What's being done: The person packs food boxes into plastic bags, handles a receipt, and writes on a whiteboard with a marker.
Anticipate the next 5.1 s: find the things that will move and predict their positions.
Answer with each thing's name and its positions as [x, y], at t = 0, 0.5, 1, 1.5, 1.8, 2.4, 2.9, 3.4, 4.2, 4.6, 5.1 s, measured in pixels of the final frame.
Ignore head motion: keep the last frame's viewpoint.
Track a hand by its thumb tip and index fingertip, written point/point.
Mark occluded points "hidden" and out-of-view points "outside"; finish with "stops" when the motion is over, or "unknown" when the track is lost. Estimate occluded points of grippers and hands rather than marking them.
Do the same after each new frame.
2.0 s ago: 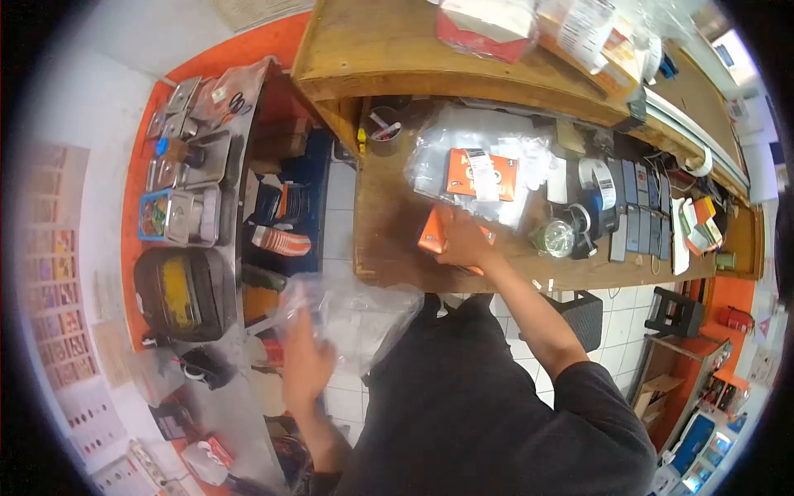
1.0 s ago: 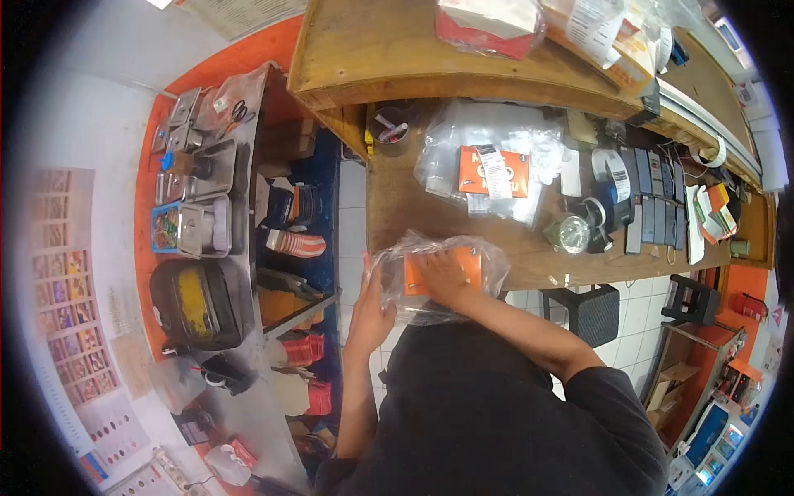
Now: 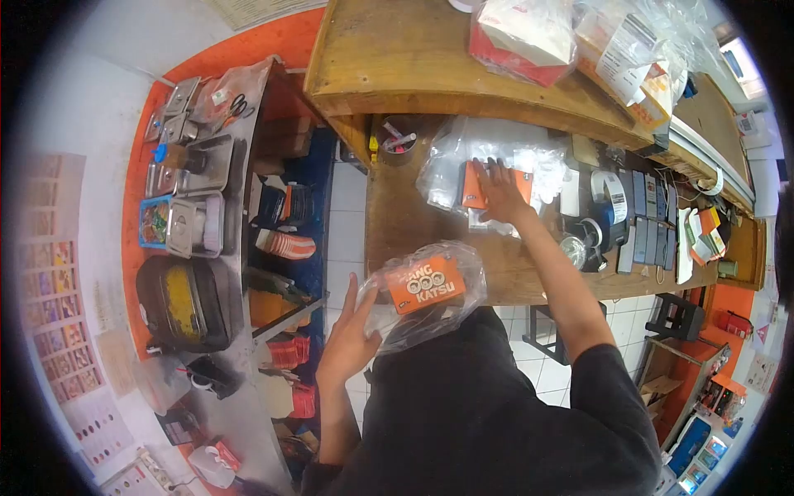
orange food box with white label: [498, 187] [397, 302] [438, 285] [424, 283] [424, 283] [424, 283] [435, 279] [430, 292] [438, 288] [453, 266] [462, 264]
clear plastic bag: [422, 295] [441, 260] [431, 289] [434, 286] [434, 286] [434, 286] [431, 282] [437, 290] [441, 289] [441, 269] [458, 266]
small clear plastic packet: hidden hidden hidden hidden [632, 217] [607, 196] [413, 288] hidden hidden hidden hidden
left hand: [372, 335]/[373, 282] [387, 332]/[367, 271] [383, 344]/[372, 291] [551, 198]/[552, 176] [550, 156]/[547, 136] [605, 207]/[609, 202] [405, 332]/[394, 312] [399, 330]/[401, 309] [391, 344]/[361, 285] [431, 293]/[407, 259] [452, 270]/[429, 247]
right hand: [484, 202]/[479, 162] [411, 333]/[394, 254] [483, 234]/[469, 218] [608, 161]/[611, 159] [645, 229]/[644, 228] [625, 210]/[618, 205] [438, 293]/[423, 289] [453, 281]/[451, 267] [516, 323]/[498, 275] [439, 294]/[437, 269] [473, 297]/[459, 280]

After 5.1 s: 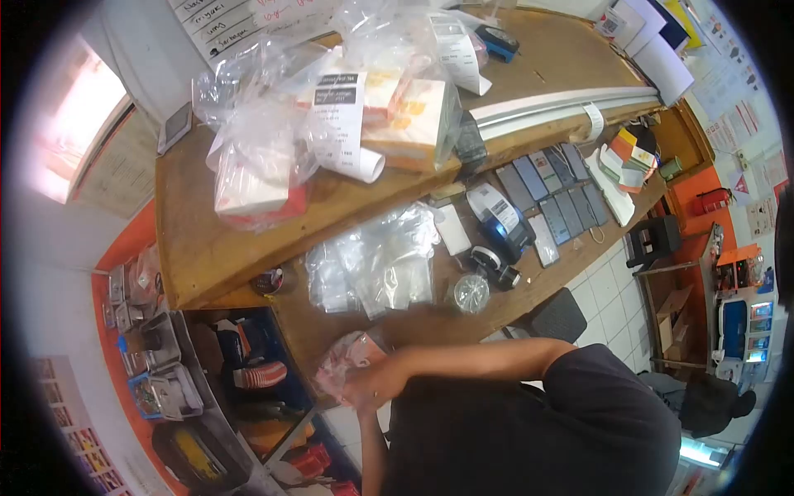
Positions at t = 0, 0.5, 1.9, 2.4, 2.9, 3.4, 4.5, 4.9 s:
orange food box with white label: [355, 365] [387, 330] [387, 337] [387, 336] [387, 338] [387, 341] [391, 334] [389, 334]
clear plastic bag: [351, 368] [376, 336] [381, 339] [383, 338] [387, 339] [388, 342] [389, 335] [391, 333]
left hand: [358, 367]/[334, 355] [375, 334]/[364, 329] [381, 358]/[373, 350] [371, 354]/[370, 349] [388, 356]/[379, 346] [389, 356]/[382, 348] [393, 358]/[381, 356] [475, 333]/[462, 330]
right hand: [362, 395]/[349, 384] [421, 168]/[423, 156] [388, 355]/[379, 345] [390, 349]/[388, 349] [401, 354]/[397, 351] [401, 356]/[396, 352] [515, 238]/[514, 227] [523, 250]/[517, 237]

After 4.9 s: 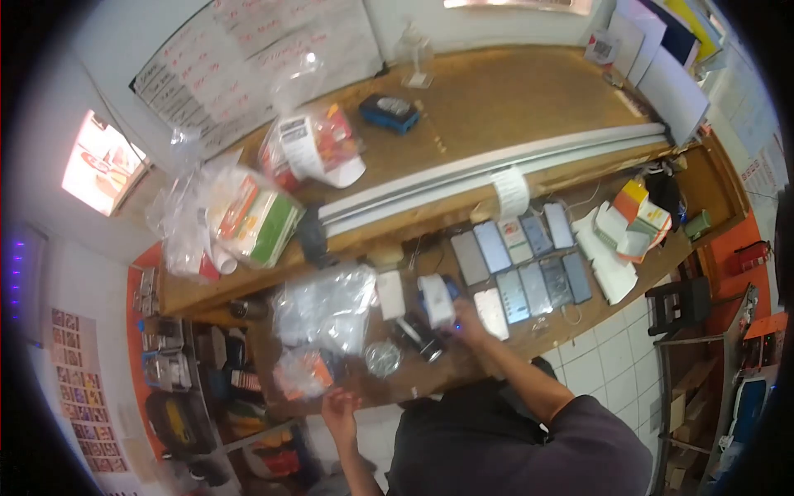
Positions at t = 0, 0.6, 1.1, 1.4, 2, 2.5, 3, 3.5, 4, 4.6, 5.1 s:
long printed receipt: [434, 298] [434, 345] [418, 340] [422, 322] [406, 259] [368, 386] [383, 401] [448, 378] [452, 380] [466, 378] [326, 392]
short printed receipt: hidden hidden [462, 348] hidden hidden hidden hidden [440, 233] stops
white paper slip: hidden hidden hidden hidden hidden [511, 16] [459, 119] hidden hidden hidden hidden
left hand: [350, 395]/[344, 388] [437, 346]/[435, 335] [401, 333]/[405, 328] [403, 326]/[406, 323] [416, 336]/[401, 315] [357, 387]/[342, 360] [388, 371]/[378, 357] [445, 377]/[442, 371] [449, 372]/[452, 369] [447, 370]/[449, 372] [290, 393]/[287, 396]
right hand: [446, 328]/[443, 314] [446, 336]/[443, 326] [437, 325]/[438, 320] [446, 308]/[438, 299] [413, 221]/[406, 207] [532, 25]/[519, 35] [503, 152]/[492, 131] [441, 358]/[439, 348] [467, 378]/[473, 379] [468, 378]/[474, 377] [316, 382]/[321, 378]

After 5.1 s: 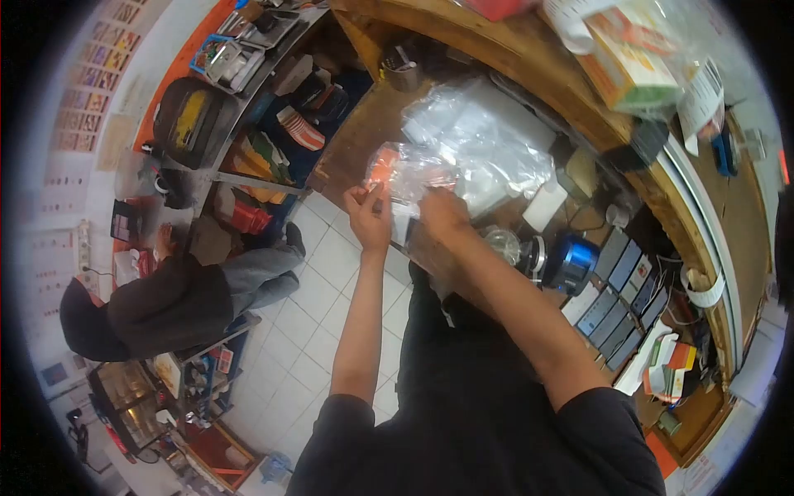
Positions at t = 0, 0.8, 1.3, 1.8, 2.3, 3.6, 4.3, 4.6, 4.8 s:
orange food box with white label: [407, 174] [619, 247] [773, 260] [767, 268] stops
clear plastic bag: [411, 174] [648, 258] [776, 264] stops
long printed receipt: [404, 218] [670, 239] [763, 256] [768, 233] [768, 233] hidden hidden hidden hidden
short printed receipt: [618, 215] hidden hidden hidden hidden [443, 147] [665, 242] [665, 230] [672, 215]
left hand: [384, 194]/[376, 193] [311, 248]/[309, 246] [374, 229]/[369, 242] [443, 316]/[445, 325] [386, 307]/[389, 310] [382, 81]/[408, 72] [687, 231]/[692, 213] [678, 218]/[686, 206] [675, 214]/[694, 200]
right hand: [423, 209]/[428, 208] [741, 252]/[735, 248] unknown

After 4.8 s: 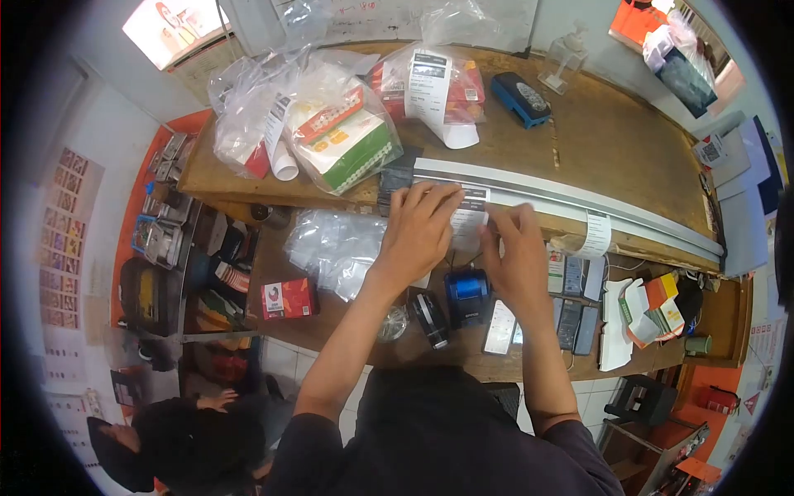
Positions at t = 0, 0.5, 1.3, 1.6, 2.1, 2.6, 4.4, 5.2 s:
clear plastic bag: hidden [359, 270] [350, 276] [345, 275] [329, 272] [301, 268] [271, 326] [286, 322]
left hand: [448, 222]/[461, 194] [342, 265]/[344, 254] [328, 272]/[331, 265] [325, 262]/[329, 261] [331, 256]/[333, 257] [244, 257]/[251, 250] [258, 335]/[252, 327] unknown
right hand: [482, 235]/[484, 207] [492, 283]/[491, 273] [365, 327]/[366, 320] [330, 325]/[334, 320] [319, 285]/[322, 276] [321, 288]/[324, 277] [245, 331]/[257, 320] unknown

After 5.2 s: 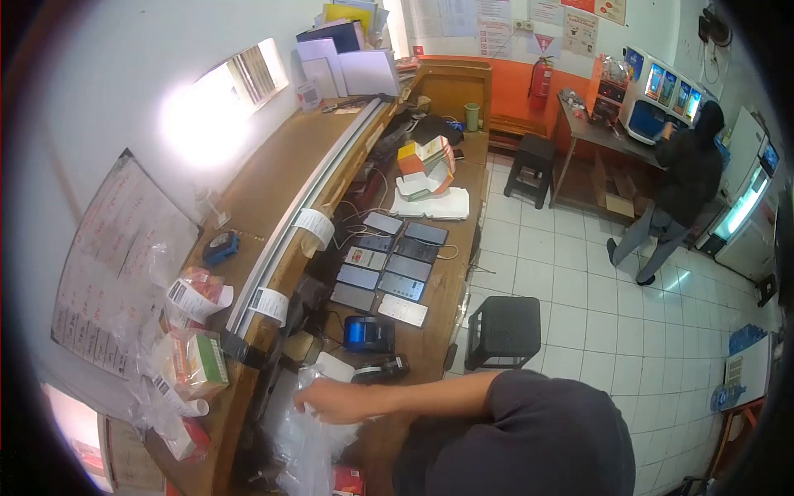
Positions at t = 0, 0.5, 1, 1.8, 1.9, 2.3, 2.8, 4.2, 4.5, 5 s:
red food box with rooster logo: [347, 481] [347, 481] [347, 481] [347, 481] [347, 481] [345, 485] [279, 494] [330, 486] [331, 487] outside
clear plastic bag: [312, 465] [309, 454] outside outside outside outside hidden [315, 488] [317, 491] outside

